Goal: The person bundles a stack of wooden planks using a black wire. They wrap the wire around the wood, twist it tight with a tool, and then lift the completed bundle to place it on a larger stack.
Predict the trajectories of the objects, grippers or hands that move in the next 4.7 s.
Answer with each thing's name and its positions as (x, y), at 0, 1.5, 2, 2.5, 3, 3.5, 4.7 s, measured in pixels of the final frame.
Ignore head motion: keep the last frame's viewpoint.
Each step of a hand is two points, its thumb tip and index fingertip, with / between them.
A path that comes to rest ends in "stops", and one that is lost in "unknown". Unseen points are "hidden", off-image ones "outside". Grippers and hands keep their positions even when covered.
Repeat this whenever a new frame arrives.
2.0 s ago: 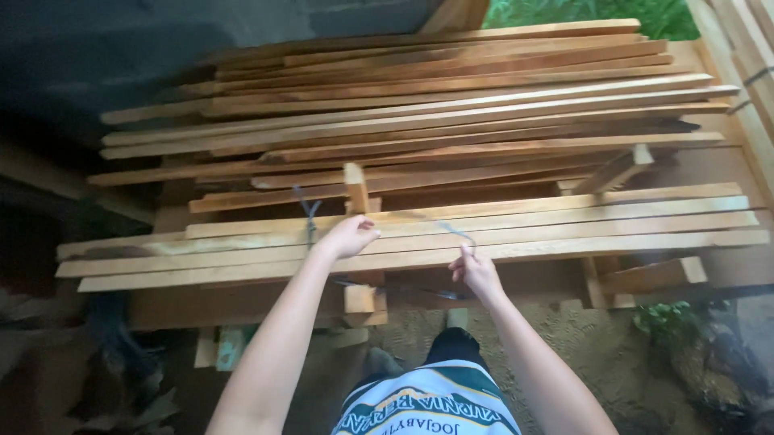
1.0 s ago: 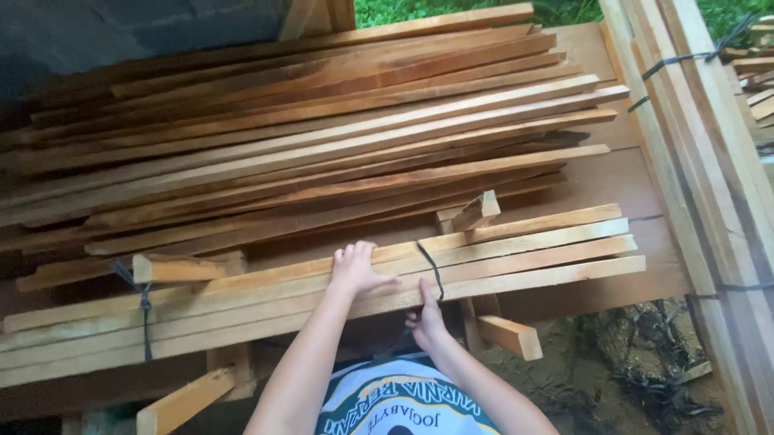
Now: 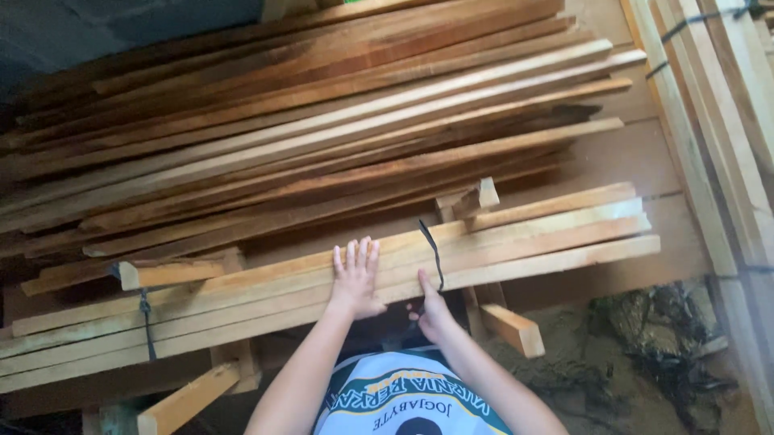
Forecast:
black tie strap: (440, 280) (427, 298) (387, 221) (401, 211) (405, 220) (405, 228) (399, 232)
left hand: (378, 310)/(375, 244) (393, 274)/(377, 239) (402, 228)/(390, 237) (399, 198)/(406, 206) (407, 227)/(411, 232) (407, 237)/(405, 239) (393, 248)/(397, 237)
right hand: (419, 267)/(413, 283) (431, 303)/(419, 306) (420, 300)/(415, 300) (425, 306)/(417, 308) (417, 288)/(408, 294) (401, 250)/(405, 234) (397, 242)/(394, 237)

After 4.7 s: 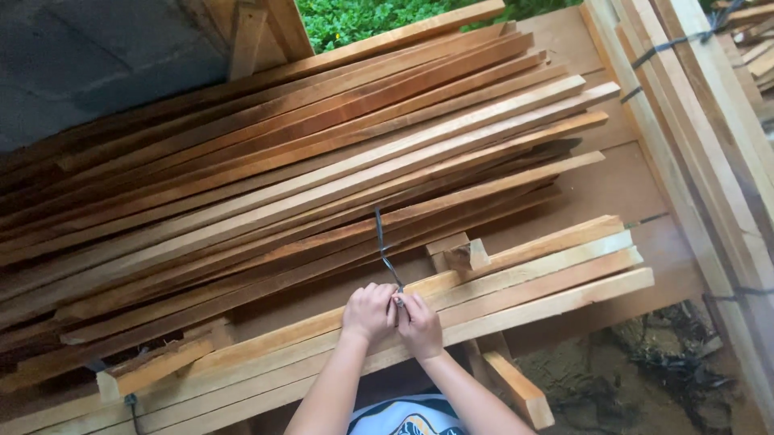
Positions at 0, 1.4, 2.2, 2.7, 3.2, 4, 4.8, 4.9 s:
black tie strap: (398, 288) (400, 290) (399, 292) (409, 295) (415, 276) (399, 281) (404, 286) (403, 286)
left hand: (393, 302)/(396, 289) (394, 301)/(392, 293) (395, 303)/(395, 291) (396, 290)/(397, 294) (398, 285)/(398, 298) (395, 284)/(402, 271) (410, 283)/(411, 282) (406, 287)/(407, 283)
right hand: (397, 302)/(393, 298) (399, 308)/(395, 298) (397, 308)/(396, 298) (410, 298)/(406, 282) (422, 278)/(419, 276) (405, 287)/(400, 290) (412, 275)/(405, 277) (412, 275)/(405, 275)

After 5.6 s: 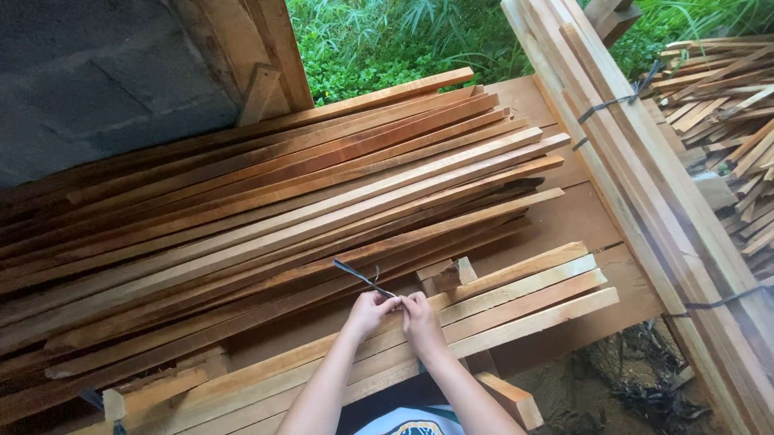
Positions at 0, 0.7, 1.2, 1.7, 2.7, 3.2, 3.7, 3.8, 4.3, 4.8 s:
left hand: (400, 303)/(399, 305) (402, 302)/(399, 307) (392, 292)/(397, 303) (381, 282)/(392, 291) (396, 310)/(399, 310) (393, 286)/(401, 297) (385, 288)/(394, 294) (385, 287)/(393, 294) (381, 282)/(390, 290) (401, 312)/(400, 310)
right hand: (405, 310)/(399, 302) (403, 324)/(395, 322) (403, 310)/(395, 300) (396, 312)/(393, 314) (394, 326)/(398, 333) (395, 325)/(399, 332) (397, 319)/(399, 333) (397, 322)/(399, 334) stops

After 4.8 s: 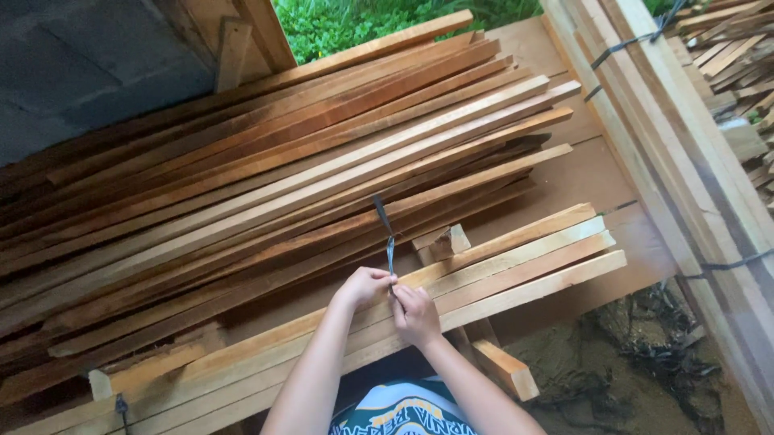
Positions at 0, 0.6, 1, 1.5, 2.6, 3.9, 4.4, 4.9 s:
left hand: (396, 281)/(395, 279) (387, 254)/(395, 263) (382, 254)/(390, 260) (385, 267)/(386, 264) (386, 278)/(403, 265) (395, 278)/(394, 274) (393, 272)/(394, 273) (394, 265)/(393, 273)
right hand: (390, 295)/(389, 303) (389, 294)/(389, 303) (389, 296)/(391, 303) (393, 307)/(389, 301) (388, 271)/(385, 277) (400, 280)/(400, 283) (390, 281)/(398, 289) (395, 279)/(403, 285)

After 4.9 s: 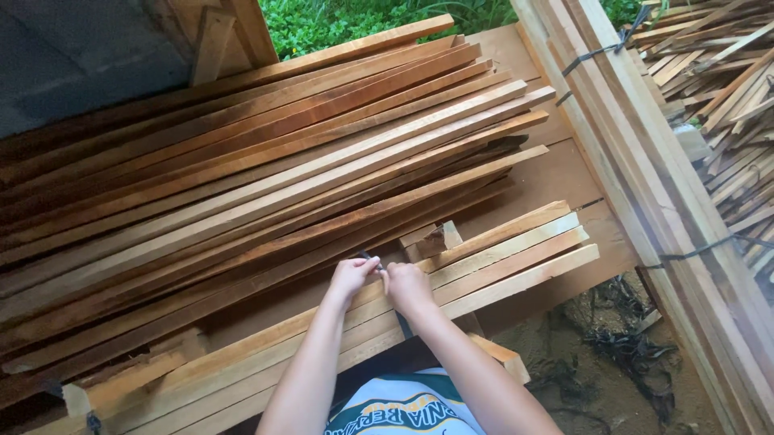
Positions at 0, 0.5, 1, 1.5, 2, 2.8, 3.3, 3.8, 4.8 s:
left hand: (382, 261)/(381, 268) (375, 251)/(373, 256) (381, 256)/(378, 265) (377, 274)/(378, 268) (382, 281)/(382, 279) (388, 278)/(389, 279) (385, 270)/(384, 268) (378, 265)/(376, 271) (360, 343)/(324, 314)
right hand: (384, 273)/(393, 279) (387, 295)/(394, 305) (386, 269)/(386, 275) (372, 261)/(372, 260) (364, 249)/(369, 259) (360, 243)/(365, 257) (375, 236)/(375, 234) (380, 272)/(377, 266) (385, 275)/(386, 273)

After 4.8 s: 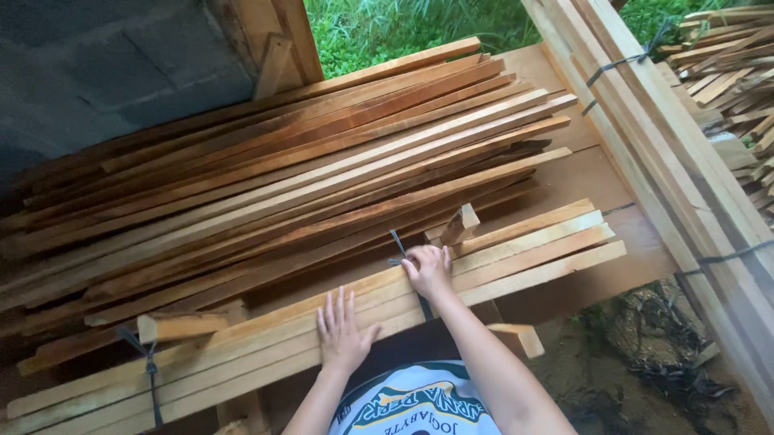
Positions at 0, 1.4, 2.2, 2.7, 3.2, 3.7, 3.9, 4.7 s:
bundle of pale wooden planks: (314, 329) (314, 329) (314, 329) (300, 338) (302, 341) (310, 354) (318, 361) (311, 380)
left hand: (380, 324)/(348, 293) (369, 350)/(350, 296) (324, 358)/(315, 317) (277, 365)/(294, 378) (280, 362)/(295, 358) (296, 388)/(301, 380) (309, 387)/(307, 379) (377, 369)/(390, 368)
right hand: (405, 261)/(407, 260) (384, 351)/(387, 304) (331, 312)/(351, 274) (303, 322)/(326, 289) (304, 323)/(327, 291) (319, 356)/(324, 308) (334, 367)/(333, 319) (408, 372)/(416, 387)

